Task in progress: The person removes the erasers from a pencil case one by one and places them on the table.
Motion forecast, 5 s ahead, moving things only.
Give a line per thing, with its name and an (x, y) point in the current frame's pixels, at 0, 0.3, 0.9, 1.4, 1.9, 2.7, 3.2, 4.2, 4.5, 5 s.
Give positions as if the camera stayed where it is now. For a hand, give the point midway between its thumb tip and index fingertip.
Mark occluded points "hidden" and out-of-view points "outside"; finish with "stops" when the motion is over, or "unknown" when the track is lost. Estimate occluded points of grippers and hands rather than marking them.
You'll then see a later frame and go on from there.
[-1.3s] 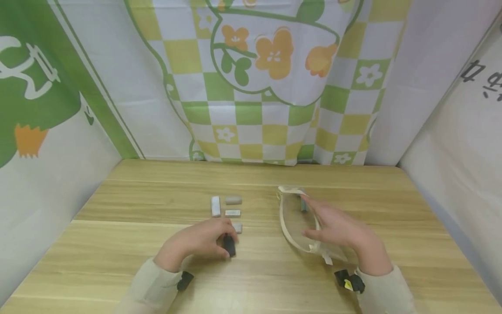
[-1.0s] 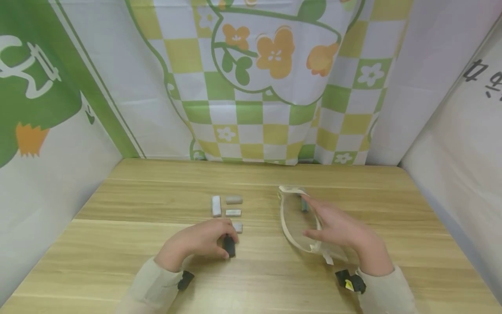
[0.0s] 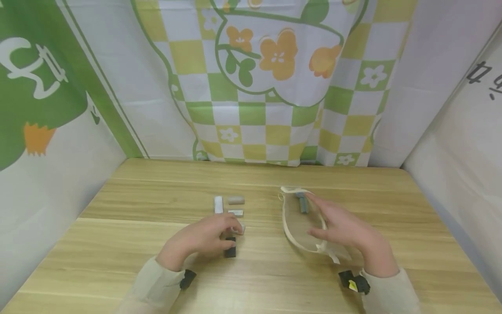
teal-green eraser: (304, 205) (304, 205) (304, 205) (304, 205) (304, 205) (303, 212) (304, 214) (303, 221) (302, 223) (301, 226)
left hand: (232, 237) (236, 225) (260, 205) (278, 205) (291, 209) (299, 213) (298, 216) (295, 221) (294, 222) (293, 228)

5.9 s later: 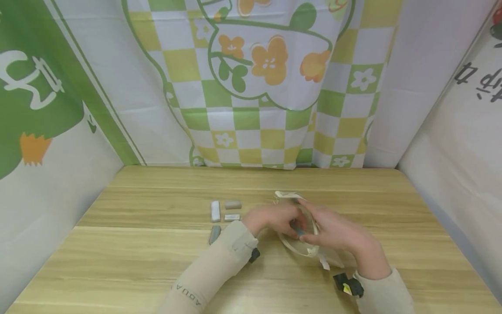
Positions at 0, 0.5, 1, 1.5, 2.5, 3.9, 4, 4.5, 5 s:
teal-green eraser: (298, 229) (298, 229) (296, 229) (292, 228) (276, 230) (240, 224) (237, 226) (225, 231) (218, 237)
left hand: (293, 232) (292, 231) (289, 229) (287, 229) (272, 232) (238, 225) (235, 226) (223, 232) (216, 238)

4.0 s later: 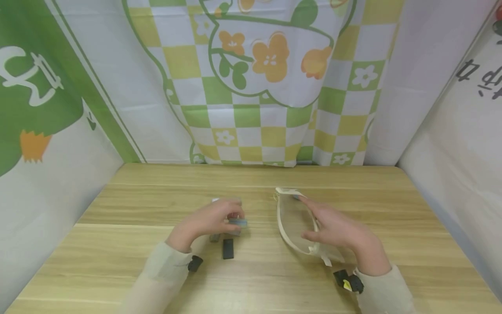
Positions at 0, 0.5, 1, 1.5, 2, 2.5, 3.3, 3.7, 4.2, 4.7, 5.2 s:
teal-green eraser: (238, 223) (226, 228) (219, 234) (214, 241) (210, 245) (207, 248) stops
left hand: (236, 224) (224, 229) (216, 235) (213, 240) (209, 245) (206, 248) (206, 249) (212, 239) (237, 217) (269, 209) (285, 204)

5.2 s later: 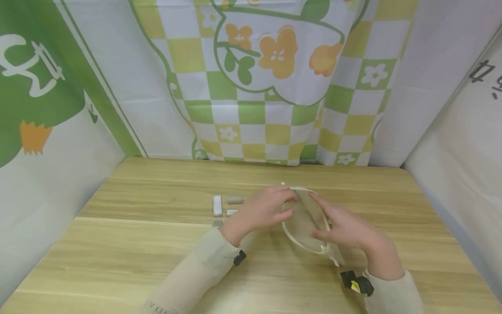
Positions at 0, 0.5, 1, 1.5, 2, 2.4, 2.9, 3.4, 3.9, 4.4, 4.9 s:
small blue eraser: (296, 194) hidden hidden hidden hidden hidden hidden (300, 202) (300, 206) (300, 209) (298, 216)
left hand: (288, 205) (294, 207) (298, 208) (297, 209) (295, 210) (293, 210) (293, 210) (293, 213) stops

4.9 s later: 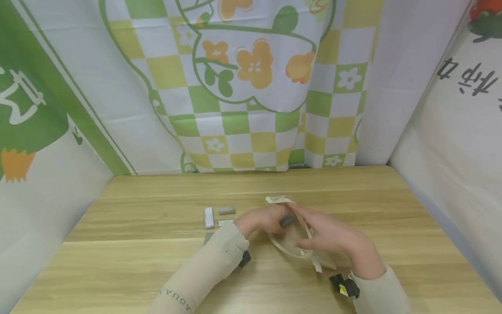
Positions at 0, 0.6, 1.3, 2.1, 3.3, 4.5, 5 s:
small blue eraser: (287, 221) (285, 224) (285, 227) (285, 226) (273, 219) (240, 228) (235, 235)
left hand: (283, 220) (282, 224) (283, 228) (284, 227) (273, 220) (242, 228) (235, 235)

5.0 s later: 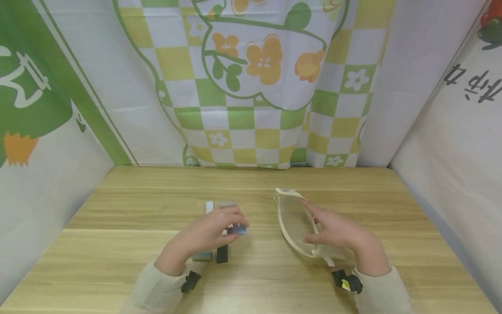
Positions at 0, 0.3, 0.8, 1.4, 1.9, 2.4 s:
small blue eraser: (238, 230) (239, 235) (239, 241) (240, 245) (241, 248) (241, 250)
cream mesh pencil case: (304, 227) (305, 226) (307, 227) (308, 227) (313, 228) (317, 228)
left hand: (238, 230) (237, 235) (237, 241) (238, 246) (238, 248) (237, 250)

